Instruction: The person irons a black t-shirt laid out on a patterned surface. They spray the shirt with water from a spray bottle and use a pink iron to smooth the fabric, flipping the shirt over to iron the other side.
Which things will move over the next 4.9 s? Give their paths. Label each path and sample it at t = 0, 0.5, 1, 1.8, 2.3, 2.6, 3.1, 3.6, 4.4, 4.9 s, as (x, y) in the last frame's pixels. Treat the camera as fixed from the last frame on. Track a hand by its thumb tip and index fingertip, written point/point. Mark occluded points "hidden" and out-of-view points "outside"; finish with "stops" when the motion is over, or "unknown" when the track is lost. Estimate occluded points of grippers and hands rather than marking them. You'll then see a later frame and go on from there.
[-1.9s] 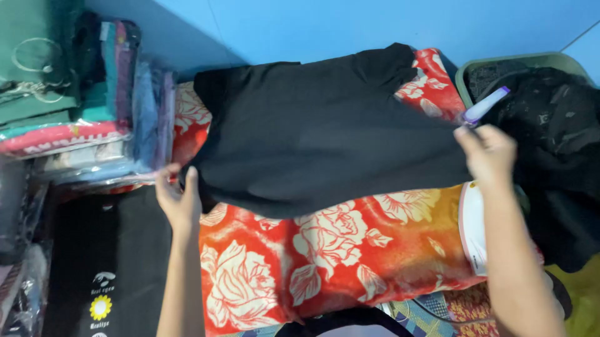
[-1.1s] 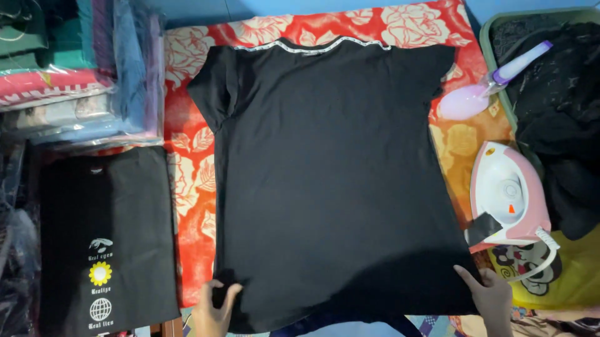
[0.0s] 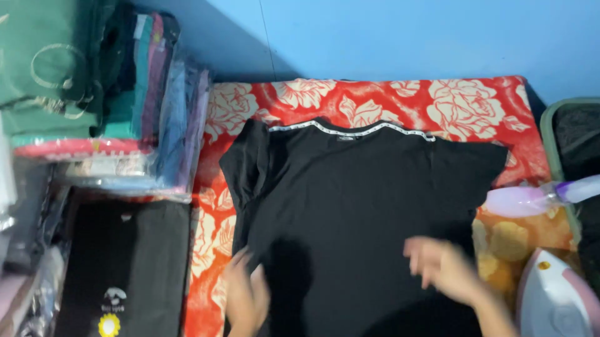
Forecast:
purple spray bottle: (551, 195) (551, 195) (551, 195) (551, 195) (554, 193) (423, 309) (482, 335) outside (569, 235) (556, 205)
left hand: (258, 267)/(251, 251) (296, 133)/(287, 128) (316, 148)/(308, 128) (347, 297)/(337, 266) (323, 305)/(301, 276) (303, 311)/(274, 286) (287, 314)/(257, 290) (280, 314)/(250, 289) (290, 312)/(258, 288) (283, 306)/(251, 290)
right hand: (416, 261)/(406, 251) (410, 135)/(413, 132) (433, 137)/(434, 130) (548, 262)/(593, 266) (556, 170)/(588, 165) (405, 283)/(396, 265) (475, 297)/(470, 291) outside (582, 218)/outside (570, 271)/(595, 266)

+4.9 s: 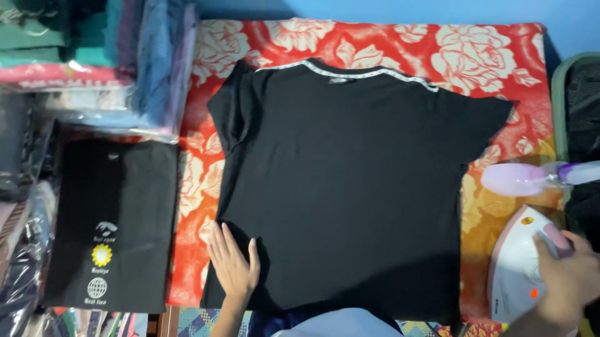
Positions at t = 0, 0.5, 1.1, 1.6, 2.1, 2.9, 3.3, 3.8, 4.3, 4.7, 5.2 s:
pink and white iron: (534, 264) (438, 271) (302, 229) (270, 192) (269, 191) (258, 213) (252, 222) (252, 234) (268, 187) (255, 185) (369, 198)
left hand: (254, 241)/(223, 224) (233, 193)/(227, 196) (238, 140)/(236, 135) (222, 140)/(224, 134) (236, 247)/(236, 248) (217, 258)/(220, 265) (212, 264)/(196, 263) (204, 264)/(169, 245) (243, 264)/(215, 224) (244, 261)/(218, 223) (245, 259)/(219, 223)
right hand: (543, 236)/(568, 234) (445, 265)/(448, 231) (271, 228)/(273, 209) (238, 192)/(241, 173) (237, 187)/(239, 170) (224, 209)/(228, 198) (216, 221)/(233, 216) (211, 235)/(226, 226) (234, 174)/(254, 176) (219, 171)/(240, 171) (348, 166)/(370, 175)

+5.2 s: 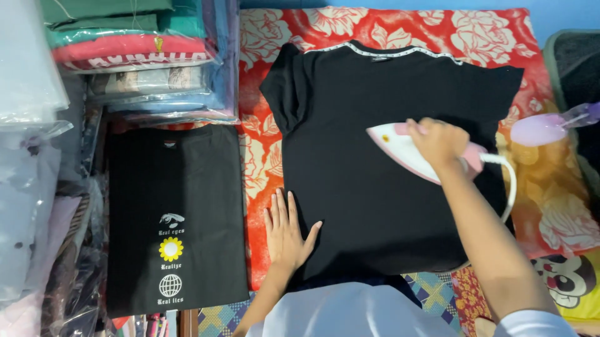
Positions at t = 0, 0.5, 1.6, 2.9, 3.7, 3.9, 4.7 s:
pink and white iron: (427, 152) (432, 182) (436, 186) (491, 198) (475, 187) (476, 181) (436, 207)
left hand: (321, 223)/(290, 193) (305, 195)/(284, 170) (292, 180)/(280, 165) (293, 179)/(281, 159) (293, 178)/(279, 162) stops
right hand: (405, 125)/(423, 132) (411, 166)/(433, 173) (430, 154)/(438, 165) (499, 162)/(502, 175) (480, 155)/(487, 157) (480, 149)/(490, 151) (433, 187)/(434, 169)

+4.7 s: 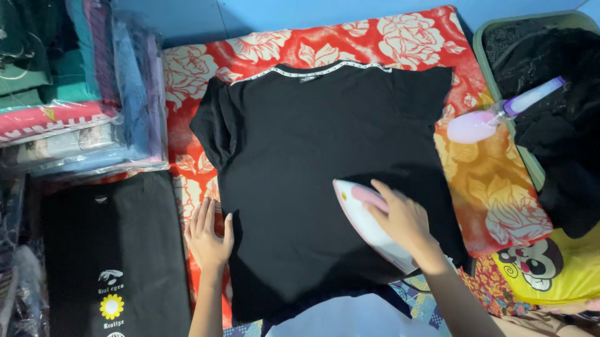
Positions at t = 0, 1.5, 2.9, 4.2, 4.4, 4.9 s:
pink and white iron: (377, 225) (353, 175) (291, 164) (313, 238) (342, 177) (275, 241)
left hand: (231, 214)/(214, 201) (231, 217)/(214, 204) (232, 216)/(212, 203) (221, 213)/(213, 199) (220, 214)/(214, 200) (211, 223)/(216, 199)
right hand: (370, 205)/(372, 184) (351, 171)/(359, 165) (288, 164)/(288, 153) (310, 234)/(306, 229) (333, 163)/(342, 152) (261, 243)/(266, 228)

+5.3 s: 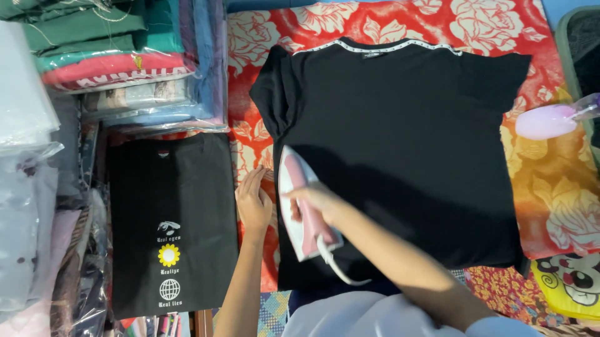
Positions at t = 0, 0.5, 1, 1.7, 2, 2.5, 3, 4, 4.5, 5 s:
pink and white iron: (306, 204) (299, 201) (379, 181) (346, 216) (321, 229) (482, 186) (313, 204) (334, 205) (405, 156) (457, 191)
left hand: (257, 189)/(266, 170) (258, 181)/(261, 170) (276, 179)/(262, 171) (260, 175)/(267, 168) (261, 172)/(266, 167) (277, 177)/(267, 166) (265, 176)/(270, 167) (270, 176)/(269, 170) (269, 178)/(267, 171) (278, 179)/(265, 173)
right hand: (284, 193)/(292, 199) (275, 191)/(285, 197) (372, 170)/(377, 170) (338, 215)/(344, 215) (308, 235)/(316, 225) (481, 173)/(494, 176) (297, 202)/(308, 202) (325, 200)/(330, 194) (399, 142)/(402, 143) (455, 186)/(453, 165)

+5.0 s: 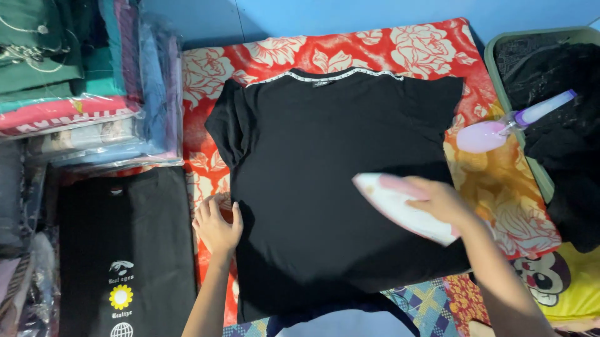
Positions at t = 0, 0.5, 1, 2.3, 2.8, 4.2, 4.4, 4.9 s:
pink and white iron: (411, 206) (359, 149) (345, 122) (312, 121) (286, 152) (290, 141) (302, 130) (382, 178)
left hand: (236, 204)/(222, 199) (241, 202)/(224, 201) (242, 191)/(227, 204) (236, 188)/(225, 203) (232, 184)/(223, 200) (226, 185)/(217, 200) stops
right hand: (407, 202)/(405, 181) (343, 143)/(350, 132) (335, 112)/(341, 103) (292, 111)/(309, 104) (278, 135)/(279, 118) (279, 115)/(281, 101) (290, 103)/(295, 92) (378, 166)/(373, 146)

